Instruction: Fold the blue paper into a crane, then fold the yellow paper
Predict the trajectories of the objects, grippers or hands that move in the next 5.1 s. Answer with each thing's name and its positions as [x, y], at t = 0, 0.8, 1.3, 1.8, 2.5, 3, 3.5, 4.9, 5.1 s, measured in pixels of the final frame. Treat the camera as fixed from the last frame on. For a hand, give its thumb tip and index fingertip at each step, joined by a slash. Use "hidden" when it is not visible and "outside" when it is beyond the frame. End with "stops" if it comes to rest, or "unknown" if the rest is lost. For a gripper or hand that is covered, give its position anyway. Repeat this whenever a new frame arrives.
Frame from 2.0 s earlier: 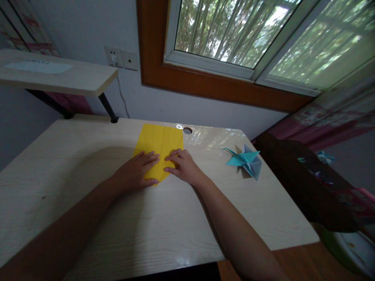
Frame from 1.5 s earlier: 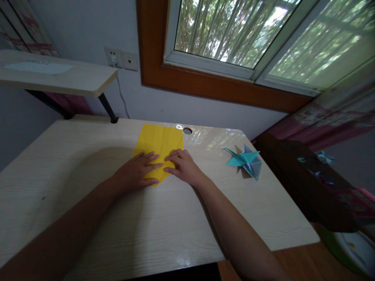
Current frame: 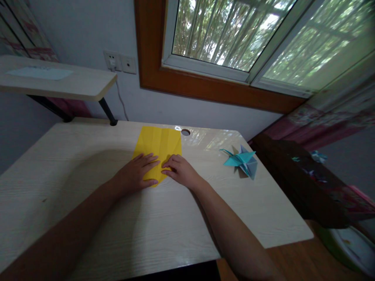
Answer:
left hand: [156, 182]/[160, 163] [141, 154]/[144, 148] [145, 167]/[152, 160] [157, 175]/[163, 167] [157, 180]/[163, 168] [157, 182]/[164, 173] [155, 183]/[165, 177] [157, 189]/[169, 176] [157, 188]/[168, 176]
right hand: [163, 172]/[163, 169] [170, 167]/[170, 164] [166, 174]/[168, 167] [166, 174]/[170, 169] [167, 170]/[169, 164] [167, 168]/[167, 159] [169, 166]/[164, 161] [170, 165]/[168, 157] [171, 165]/[166, 159]

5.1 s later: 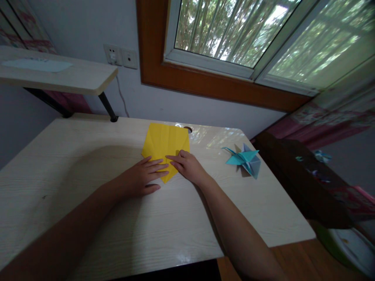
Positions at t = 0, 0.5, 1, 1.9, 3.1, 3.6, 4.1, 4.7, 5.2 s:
left hand: [158, 186]/[170, 174] [157, 185]/[170, 179] [156, 187]/[169, 185] [155, 188]/[169, 185] [155, 192]/[162, 194] [155, 190]/[161, 191] [153, 171]/[153, 175] [147, 157]/[141, 164] [145, 155]/[143, 159]

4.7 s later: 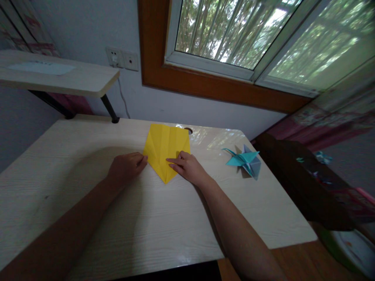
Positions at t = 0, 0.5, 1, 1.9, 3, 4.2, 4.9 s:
left hand: [147, 158]/[142, 165] [146, 156]/[144, 160] [149, 160]/[152, 158] [156, 171]/[159, 160] [151, 164]/[153, 152] [140, 152]/[141, 144] [153, 165]/[157, 158]

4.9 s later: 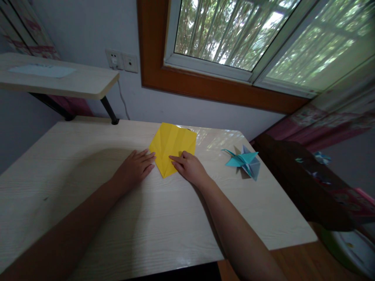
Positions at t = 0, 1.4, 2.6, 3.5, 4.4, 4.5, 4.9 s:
yellow paper: [172, 146] [162, 151] stops
left hand: [153, 166]/[157, 159] [157, 177]/[165, 172] [154, 171]/[162, 167] [156, 175]/[160, 171] [156, 176]/[162, 174] [156, 176]/[162, 175] [156, 181]/[164, 180]
right hand: [174, 163]/[171, 157] [175, 162]/[169, 158] [181, 157]/[175, 150] [168, 172]/[164, 169] [168, 168]/[164, 165] [169, 166]/[166, 162] [169, 165]/[166, 159]

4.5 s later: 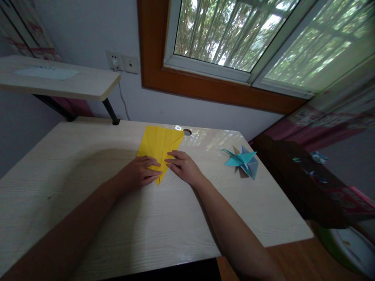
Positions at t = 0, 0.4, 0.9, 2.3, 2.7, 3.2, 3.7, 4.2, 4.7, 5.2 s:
yellow paper: [161, 150] [160, 149] [159, 151] [158, 160] stops
left hand: [156, 175]/[162, 174] [156, 180]/[164, 178] [156, 187]/[166, 182] [151, 207]/[164, 196] [151, 206]/[163, 196] [151, 206]/[162, 198] [149, 207]/[161, 203] [150, 205]/[162, 195] [151, 204]/[162, 189] [151, 204]/[163, 190]
right hand: [169, 165]/[166, 161] [169, 164]/[166, 159] [168, 168]/[166, 158] [173, 158]/[175, 146] [166, 184]/[172, 162] [176, 159]/[186, 142] [185, 142]/[195, 133] [176, 160]/[183, 144] [162, 193]/[168, 166] [159, 206]/[163, 175]

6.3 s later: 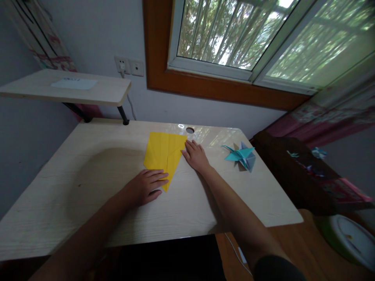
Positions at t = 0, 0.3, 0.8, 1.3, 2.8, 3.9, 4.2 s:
left hand: [160, 192]/[169, 183] [160, 192]/[169, 183] [160, 186]/[168, 177] [160, 184]/[167, 178] [150, 178]/[159, 174] [156, 183]/[166, 176] [157, 183]/[167, 176]
right hand: [183, 152]/[184, 142] [179, 162]/[180, 151] [176, 190]/[171, 178] [173, 195]/[165, 187] [170, 183]/[164, 178] [173, 182]/[164, 179] [174, 182]/[165, 180]

